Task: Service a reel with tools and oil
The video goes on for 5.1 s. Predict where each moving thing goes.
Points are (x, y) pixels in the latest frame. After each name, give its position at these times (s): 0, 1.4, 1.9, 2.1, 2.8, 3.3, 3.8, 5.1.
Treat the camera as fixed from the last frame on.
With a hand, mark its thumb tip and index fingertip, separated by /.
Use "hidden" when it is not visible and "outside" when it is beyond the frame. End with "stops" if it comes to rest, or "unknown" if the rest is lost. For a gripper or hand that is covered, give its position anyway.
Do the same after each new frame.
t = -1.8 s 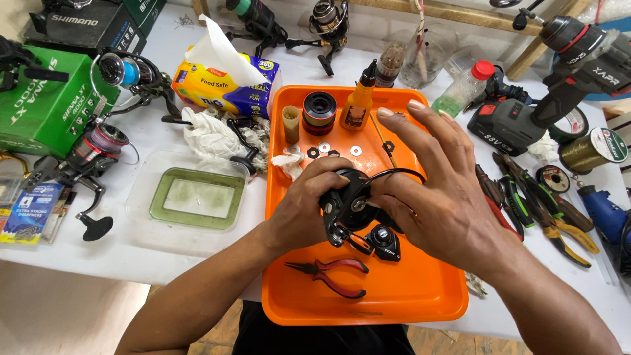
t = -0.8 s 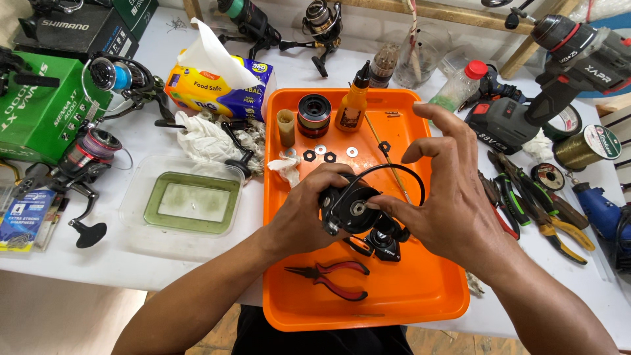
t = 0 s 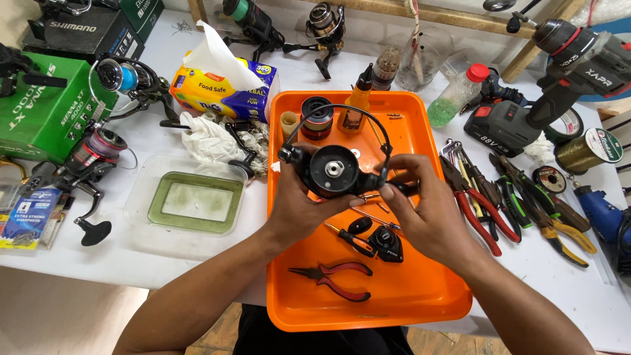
black spinning reel body with bail wire: (333, 170) (359, 205) (374, 229) (374, 231) (373, 232) (373, 235) stops
left hand: (359, 208)/(321, 158) (372, 239)/(360, 178) (374, 266)/(382, 209) (370, 268)/(381, 209) (370, 271)/(382, 213) (369, 269)/(382, 214) (369, 272)/(385, 217) (370, 277)/(383, 223)
right hand: (385, 193)/(391, 166) (420, 153)/(395, 154) (390, 218)/(387, 225) (383, 225)/(398, 233) (381, 226)/(398, 231) (391, 222)/(397, 237) (407, 214)/(400, 240) (386, 239)/(391, 245)

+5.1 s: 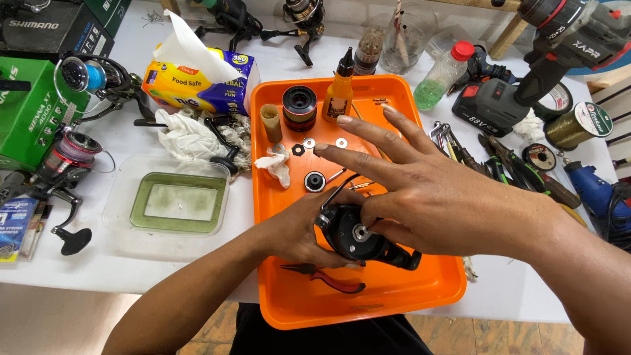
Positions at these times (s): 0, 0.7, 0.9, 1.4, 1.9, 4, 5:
black spinning reel body with bail wire: (359, 233) (355, 210) (354, 207) (350, 205) (346, 205) (324, 176) (310, 157)
left hand: (358, 270)/(369, 214) (359, 249)/(360, 189) (360, 247)/(356, 183) (360, 244)/(355, 177) (361, 245)/(352, 181) (335, 207)/(315, 156) (334, 201)/(300, 136)
right hand: (371, 231)/(377, 237) (365, 199)/(383, 198) (368, 192)/(382, 200) (362, 190)/(377, 198) (354, 196)/(351, 191) outside (366, 112)/(359, 110)

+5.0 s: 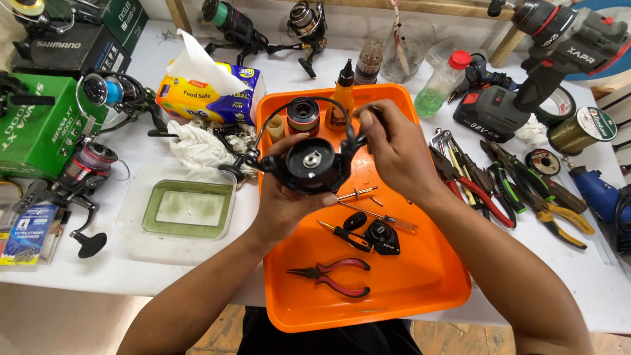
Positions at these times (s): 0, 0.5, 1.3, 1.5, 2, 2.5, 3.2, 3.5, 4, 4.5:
black spinning reel body with bail wire: (312, 163) (323, 154) (328, 195) (327, 201) (332, 204) (329, 199) (309, 180) (312, 187) (320, 192) (324, 193)
long thin screwdriver with clear handle: (383, 217) (383, 217) (383, 217) (383, 217) (383, 217) (383, 217) (379, 216) (418, 211) (406, 222) (404, 217)
left hand: (335, 205)/(302, 143) (271, 178)/(308, 122) (298, 205)/(349, 182) (294, 216)/(343, 184) (310, 222)/(348, 169) (318, 225)/(342, 155) (311, 213)/(293, 140) (318, 219)/(297, 154) (337, 230)/(305, 159) (340, 231)/(307, 162)
right hand: (365, 119)/(358, 118) (365, 96)/(352, 114) (321, 116)/(311, 132) (318, 115)/(308, 135) (323, 123)/(307, 138) (381, 136)/(365, 95) (395, 230)/(399, 222) (433, 230)/(430, 220) (428, 242)/(424, 227) (421, 229)/(418, 224)

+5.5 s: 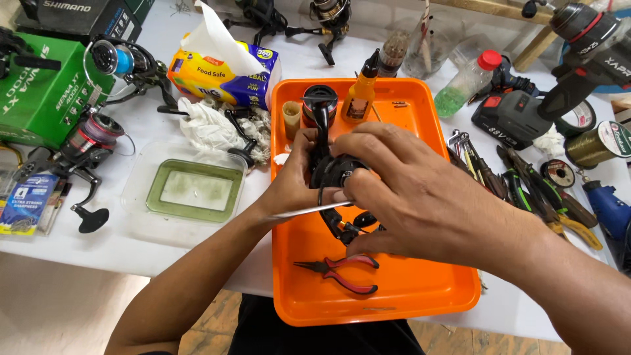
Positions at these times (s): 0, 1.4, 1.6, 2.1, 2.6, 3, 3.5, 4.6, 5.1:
long thin screwdriver with clear handle: (340, 205) (410, 207) (421, 213) (416, 203) (417, 201) (419, 203) (419, 205) (418, 209) (415, 212)
left hand: (344, 196)/(330, 145) (332, 193)/(313, 144) (332, 194)/(311, 144) (338, 197)/(318, 139) stops
right hand: (343, 256)/(369, 196) (419, 227)/(408, 198) (433, 237)/(426, 215) (436, 223)/(422, 206) (434, 219)/(417, 201) (436, 221)/(420, 204) (433, 222)/(419, 205) (430, 226)/(420, 208) (428, 231)/(418, 211)

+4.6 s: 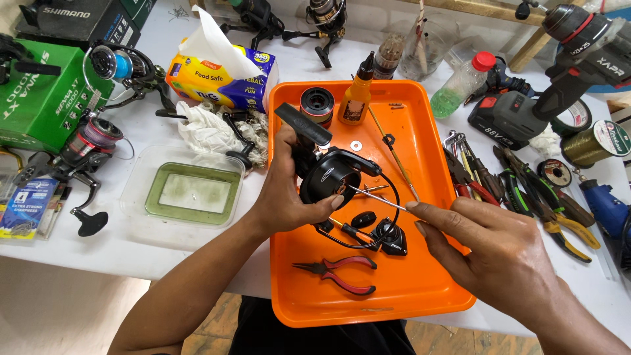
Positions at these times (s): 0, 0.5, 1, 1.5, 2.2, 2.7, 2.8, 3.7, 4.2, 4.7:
left hand: (338, 200)/(316, 144) (339, 199)/(315, 147) (340, 198)/(316, 146) (339, 192)/(311, 147) (338, 189)/(309, 144) (339, 190)/(309, 146) (339, 190)/(309, 146) (339, 192)/(309, 147) (343, 199)/(312, 152) (329, 190)/(306, 140)
right hand: (424, 228)/(414, 210) (423, 232)/(412, 213) (420, 235)/(412, 214) (411, 230)/(402, 205) (409, 227)/(396, 202) (409, 225)/(399, 203) (409, 226)/(399, 202) (404, 230)/(414, 212) (409, 225)/(418, 220) (435, 219)/(429, 209)

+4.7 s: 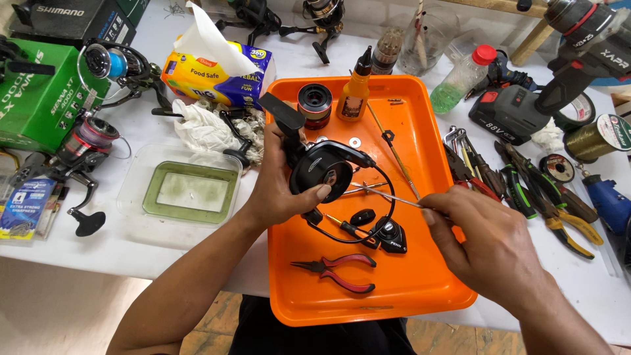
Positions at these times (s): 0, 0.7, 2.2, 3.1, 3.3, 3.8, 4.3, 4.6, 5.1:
black spinning reel body with bail wire: (320, 172) (312, 167) (298, 154) (310, 162) (312, 163) (317, 175) (322, 188) (328, 196) (332, 199)
long thin screwdriver with clear handle: (419, 206) (389, 201) hidden hidden hidden hidden hidden hidden hidden
short black and orange screwdriver: (353, 231) (353, 231) (396, 235) (337, 201) (338, 200) (368, 190) (371, 200) (371, 204) (373, 212)
left hand: (325, 189)/(302, 139) (316, 186)/(288, 135) (309, 168)/(273, 127) (320, 178)/(288, 125) (320, 180)/(291, 128) (325, 194)/(301, 132) (324, 204)/(313, 156) (328, 212)/(323, 162) (330, 212)/(328, 168)
right hand: (433, 217)/(428, 207) (387, 213)/(397, 207) (379, 245)/(369, 241) (339, 199)/(331, 192) (340, 196)/(337, 196) (363, 191)/(349, 186) (358, 188)/(344, 194) (353, 194)/(345, 203) (364, 191)/(346, 204)

